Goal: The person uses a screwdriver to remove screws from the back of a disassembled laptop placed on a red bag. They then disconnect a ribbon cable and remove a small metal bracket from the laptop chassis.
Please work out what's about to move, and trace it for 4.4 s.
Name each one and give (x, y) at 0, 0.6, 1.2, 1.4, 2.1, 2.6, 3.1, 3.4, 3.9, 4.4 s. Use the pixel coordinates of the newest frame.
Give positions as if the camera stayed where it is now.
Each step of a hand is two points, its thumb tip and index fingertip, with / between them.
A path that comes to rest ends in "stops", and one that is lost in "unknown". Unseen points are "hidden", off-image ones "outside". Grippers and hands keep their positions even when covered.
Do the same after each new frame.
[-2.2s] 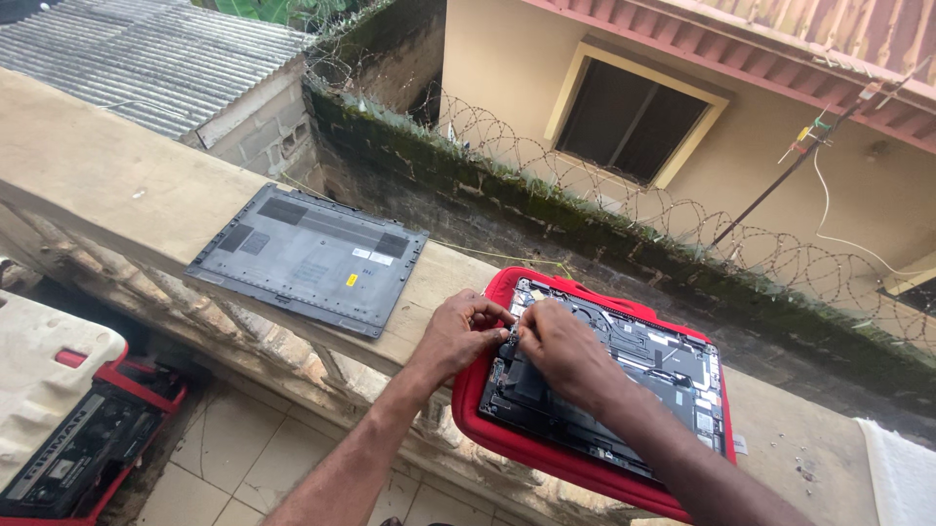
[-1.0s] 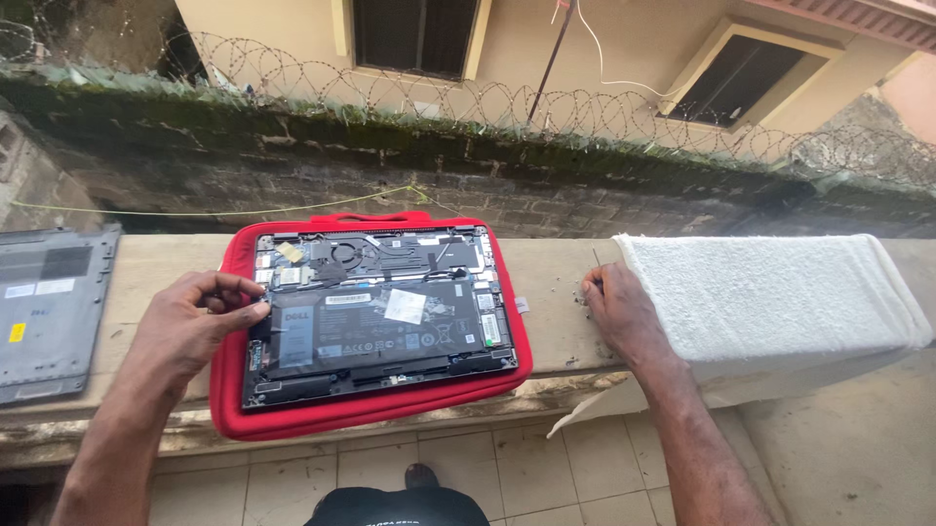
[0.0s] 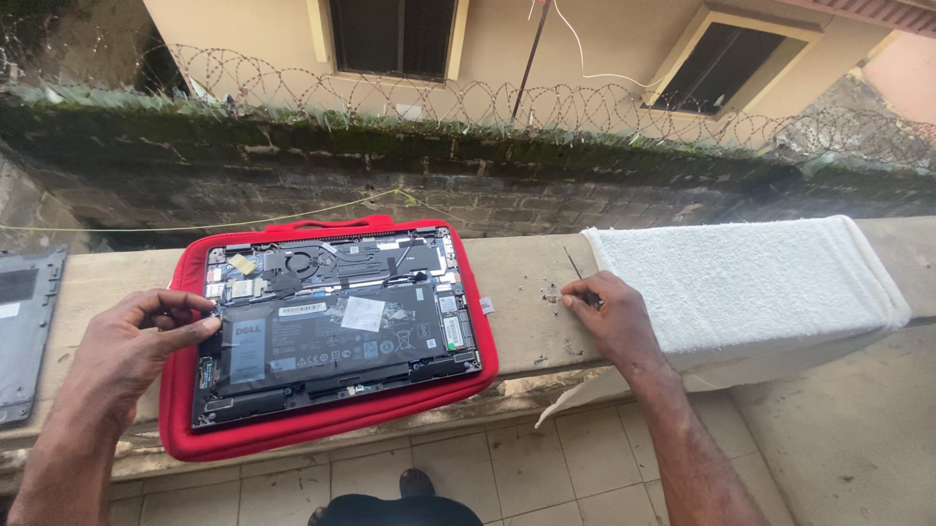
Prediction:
thin metal screwdriver: (576, 269) (566, 247) (452, 229) (430, 233) (308, 242) (453, 268) (474, 290) (460, 311) (431, 316) (443, 316)
left hand: (214, 328)/(204, 308) (223, 331)/(217, 313) (220, 325)/(213, 306) (220, 324)/(214, 307) (230, 327)/(225, 308) (228, 328)/(222, 307) (231, 327)/(225, 306) (229, 316)/(222, 299) (391, 358)/(383, 326) (387, 352)/(380, 326)
right hand: (563, 300)/(565, 294) (553, 277)/(562, 274) (462, 263)/(458, 264) (439, 255)/(438, 256) (324, 284)/(332, 284) (463, 294)/(464, 300) (478, 320)/(482, 325) (463, 352)/(468, 349) (443, 367)/(444, 354) (443, 362)/(449, 353)

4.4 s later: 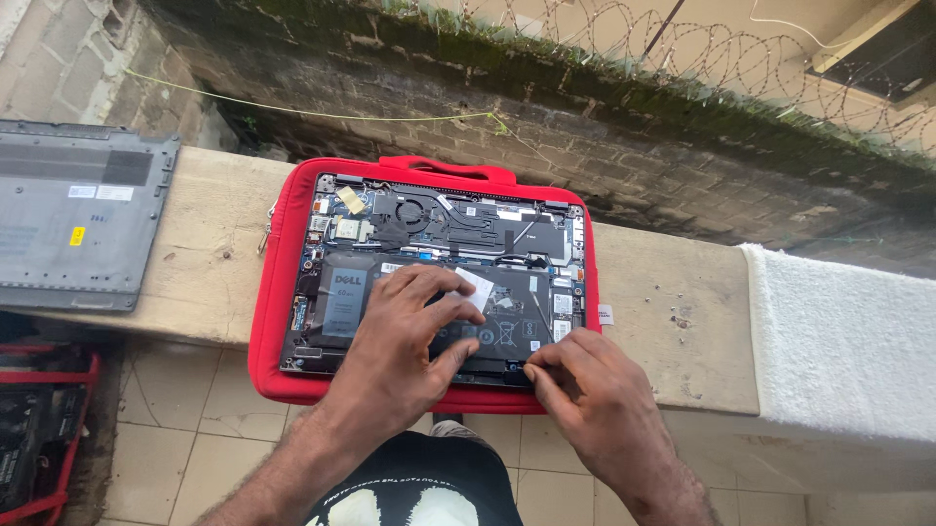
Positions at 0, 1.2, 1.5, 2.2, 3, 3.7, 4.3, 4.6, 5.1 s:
thin metal screwdriver: (544, 321) (549, 364) (564, 361) (557, 355) (550, 348) (529, 354) (529, 346) (534, 343) (537, 348)
left hand: (475, 353)/(473, 322) (527, 394)/(523, 376) (525, 393)/(521, 376) (519, 390)/(515, 378) (491, 366)/(492, 352) (480, 360)/(492, 345) (483, 365)/(432, 272) (472, 351)/(438, 271) (472, 351)/(442, 279)
right hand: (533, 377)/(541, 367) (548, 395)/(552, 377) (538, 403)/(539, 379) (531, 402)/(540, 384) (524, 382)/(533, 370) (527, 388)/(531, 372) (524, 389)/(532, 375) (528, 386)/(537, 371) (532, 387)/(537, 371)

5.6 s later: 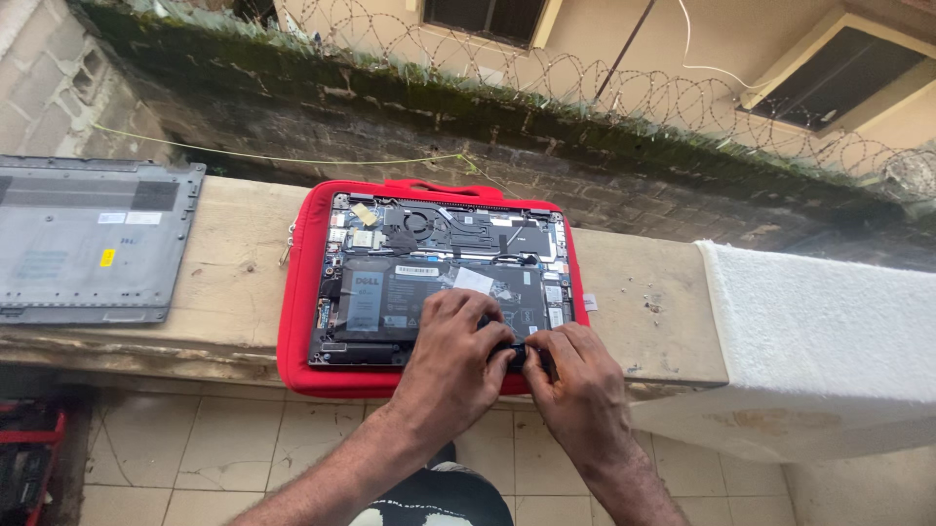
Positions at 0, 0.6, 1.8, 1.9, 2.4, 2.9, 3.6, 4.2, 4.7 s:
thin metal screwdriver: (532, 321) (540, 320) (531, 323) (529, 326) (541, 327) (548, 344) (535, 345) stops
left hand: (510, 357)/(510, 338) (512, 358)/(509, 337) (512, 355)/(515, 335) (512, 356)/(516, 336) (513, 357)/(515, 340) (506, 359)/(516, 340) (507, 377)/(514, 340) stops
right hand: (530, 359)/(536, 342) (535, 364)/(536, 341) (537, 364)/(535, 341) (533, 367)/(533, 343) (548, 367)/(541, 343) (591, 368)/(573, 344) (580, 367)/(556, 334) (556, 356)/(543, 330) (522, 352)/(525, 330)

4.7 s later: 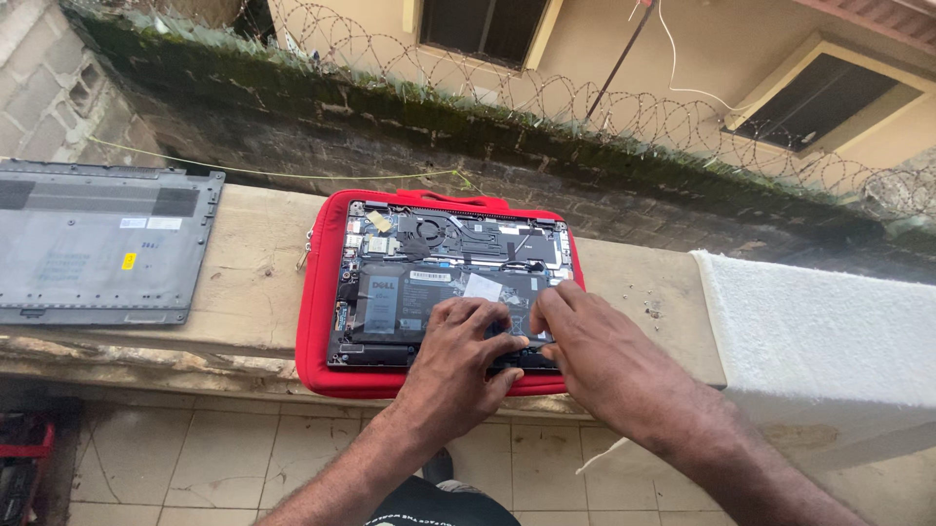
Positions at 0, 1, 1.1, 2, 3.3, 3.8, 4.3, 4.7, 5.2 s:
thin metal screwdriver: (541, 343) (542, 347) (542, 345) (540, 344) (533, 339) (560, 357) (620, 312) (759, 305) (767, 310)
left hand: (519, 377)/(524, 345) (519, 377)/(523, 346) (520, 376)/(524, 345) (519, 376)/(524, 344) (529, 380)/(523, 353) (536, 385)/(535, 357) (534, 390)/(533, 359) (516, 367)/(517, 348) (521, 368)/(524, 351)
right hand: (534, 352)/(537, 331) (557, 339)/(542, 306) (558, 334)/(550, 315) (552, 336)/(546, 312) (564, 350)/(525, 316) (580, 358)/(542, 329) (642, 322)/(616, 300) (791, 339)/(791, 303) (772, 350)/(769, 330)

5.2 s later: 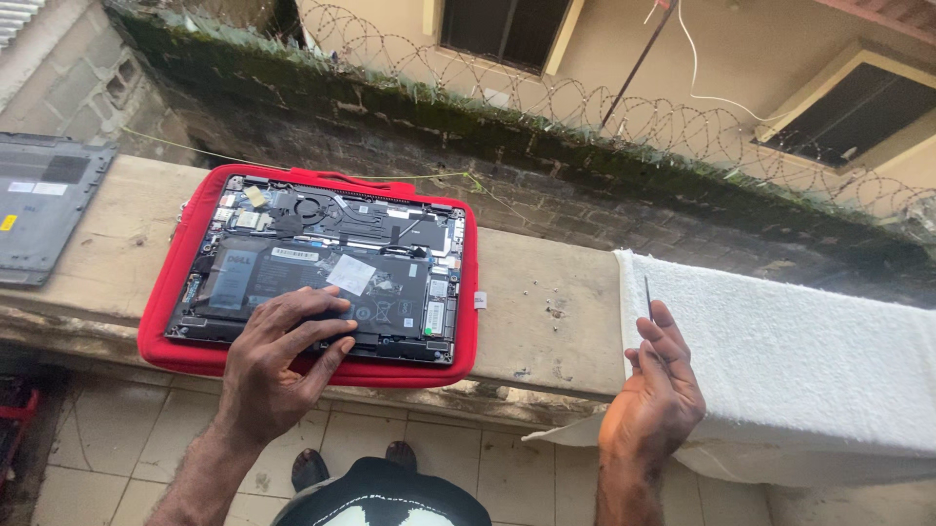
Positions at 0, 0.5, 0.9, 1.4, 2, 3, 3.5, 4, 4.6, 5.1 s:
thin metal screwdriver: (649, 304) (616, 283) (611, 294) (580, 296) (456, 293) (447, 281) (448, 292) (445, 278) (317, 243) (263, 239)
left hand: (346, 347)/(348, 329) (319, 348)/(323, 321) (312, 336)/(309, 312) (363, 364)/(369, 325) (310, 365)/(329, 334) (209, 329)/(210, 304) (214, 333)/(217, 307) (214, 333)/(215, 306) (209, 333)/(209, 309) (208, 338)/(206, 314)
right hand: (651, 349)/(648, 326) (630, 326)/(633, 300) (623, 325)/(625, 303) (575, 328)/(571, 306) (467, 316)/(466, 298) (449, 308)/(455, 293) (456, 316)/(458, 301) (454, 304)/(459, 294) (330, 275)/(330, 255) (279, 272)/(281, 250)

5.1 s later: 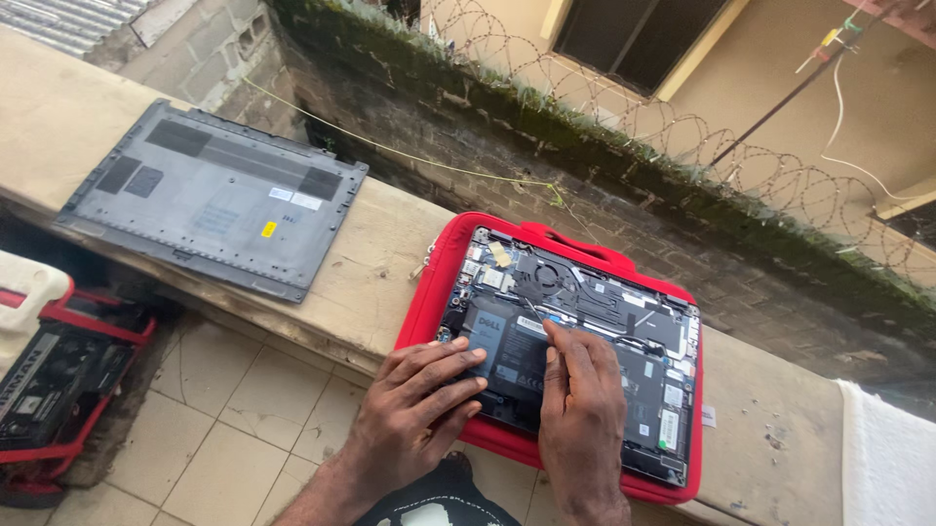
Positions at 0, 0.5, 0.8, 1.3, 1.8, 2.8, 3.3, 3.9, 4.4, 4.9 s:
thin metal screwdriver: (535, 313) (495, 302) (476, 309) (470, 334) (468, 369) (460, 399) (448, 407) (456, 402) (474, 399) (542, 433)
left hand: (477, 408)/(481, 384) (458, 415)/(453, 370) (451, 416)/(422, 343) (454, 415)/(409, 338) (455, 416)/(416, 342) (452, 417)/(424, 348) (453, 419)/(430, 349) (452, 426)/(443, 375) (454, 428)/(447, 375) (507, 430)/(506, 376)
right hand: (554, 355)/(549, 327) (515, 343)/(511, 314) (496, 344)/(492, 317) (493, 370)/(487, 345) (492, 400)/(487, 376) (485, 437)/(478, 408) (473, 449)/(468, 413) (467, 448)/(473, 418) (481, 442)/(487, 415) (546, 469)/(550, 447)

